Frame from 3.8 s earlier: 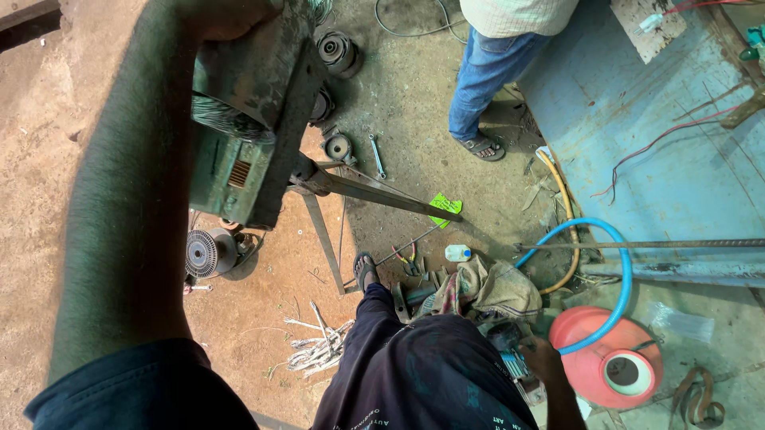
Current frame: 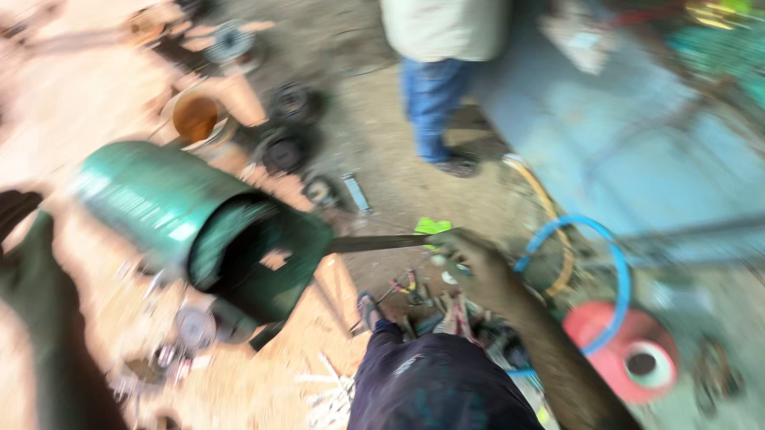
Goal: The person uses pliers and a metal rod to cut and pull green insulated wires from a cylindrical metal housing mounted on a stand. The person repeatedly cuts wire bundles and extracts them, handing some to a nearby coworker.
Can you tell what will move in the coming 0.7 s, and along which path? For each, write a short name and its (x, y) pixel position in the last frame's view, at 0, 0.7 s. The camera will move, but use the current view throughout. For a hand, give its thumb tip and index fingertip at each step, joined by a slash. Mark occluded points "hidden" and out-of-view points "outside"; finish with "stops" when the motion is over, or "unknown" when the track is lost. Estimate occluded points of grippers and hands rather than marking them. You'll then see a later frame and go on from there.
green cylindrical motor housing with wires: (173, 215) (202, 201)
right hand: (437, 267)/(432, 242) (285, 210)/(232, 166)

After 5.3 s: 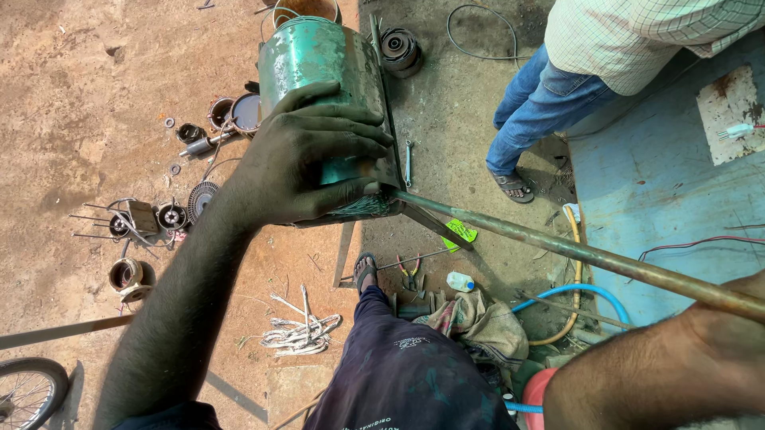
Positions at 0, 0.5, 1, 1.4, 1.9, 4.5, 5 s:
green cylindrical motor housing with wires: (325, 113) (315, 113) (320, 111) (324, 117) (328, 102) (290, 114) (293, 111)
long metal rod: (586, 254) (575, 248) (559, 239) (499, 294) (547, 232) hidden (519, 251)
left hand: (369, 191)/(382, 150) (402, 173)/(388, 153) (397, 172)/(382, 156) (403, 175)/(398, 153) (418, 154)/(404, 137) (419, 116)/(422, 95) (434, 104)/(434, 87)

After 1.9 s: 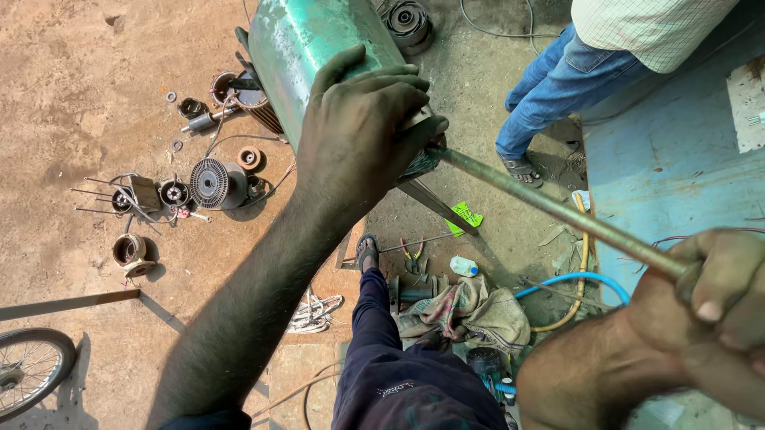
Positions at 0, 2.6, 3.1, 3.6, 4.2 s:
green cylindrical motor housing with wires: (335, 72) (294, 84) (297, 80) (296, 73) (287, 103)
long metal rod: hidden hidden (612, 190) (515, 231) (468, 250)
left hand: (434, 125)/(419, 106) (437, 82)/(441, 58) (455, 66)/(457, 46) (417, 88)/(427, 70) (429, 71)/(429, 62)

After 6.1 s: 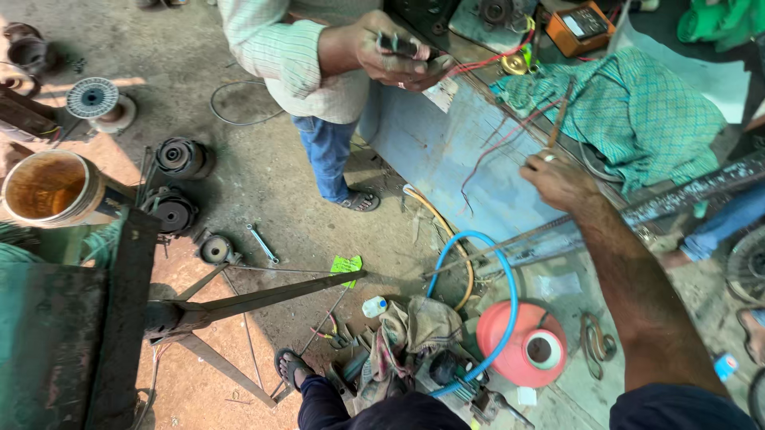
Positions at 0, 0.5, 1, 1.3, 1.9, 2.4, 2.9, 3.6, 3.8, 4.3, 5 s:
green cylindrical motor housing with wires: (50, 340) (50, 340) (49, 301) (49, 291) outside (53, 287) (59, 301) (51, 291) (23, 314) (15, 329) outside
long metal rod: (558, 122) (557, 109) (501, 173) (501, 173) hidden hidden hidden hidden hidden hidden hidden
right hand: (539, 185)/(526, 179) (558, 156)/(564, 149) unknown

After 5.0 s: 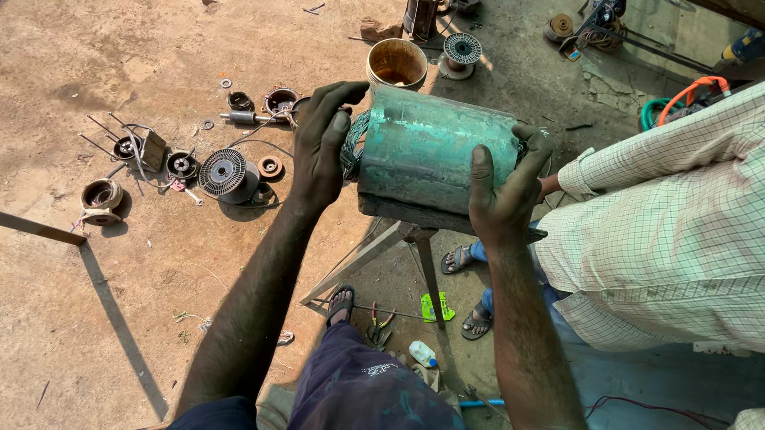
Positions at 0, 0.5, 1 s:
green cylindrical motor housing with wires: (436, 155) (432, 154) (455, 161)
left hand: (348, 120)/(364, 89) (380, 123)/(372, 140) (413, 144)/(403, 170)
right hand: (482, 150)/(518, 131) (497, 141)/(514, 124) (516, 107)/(536, 97)

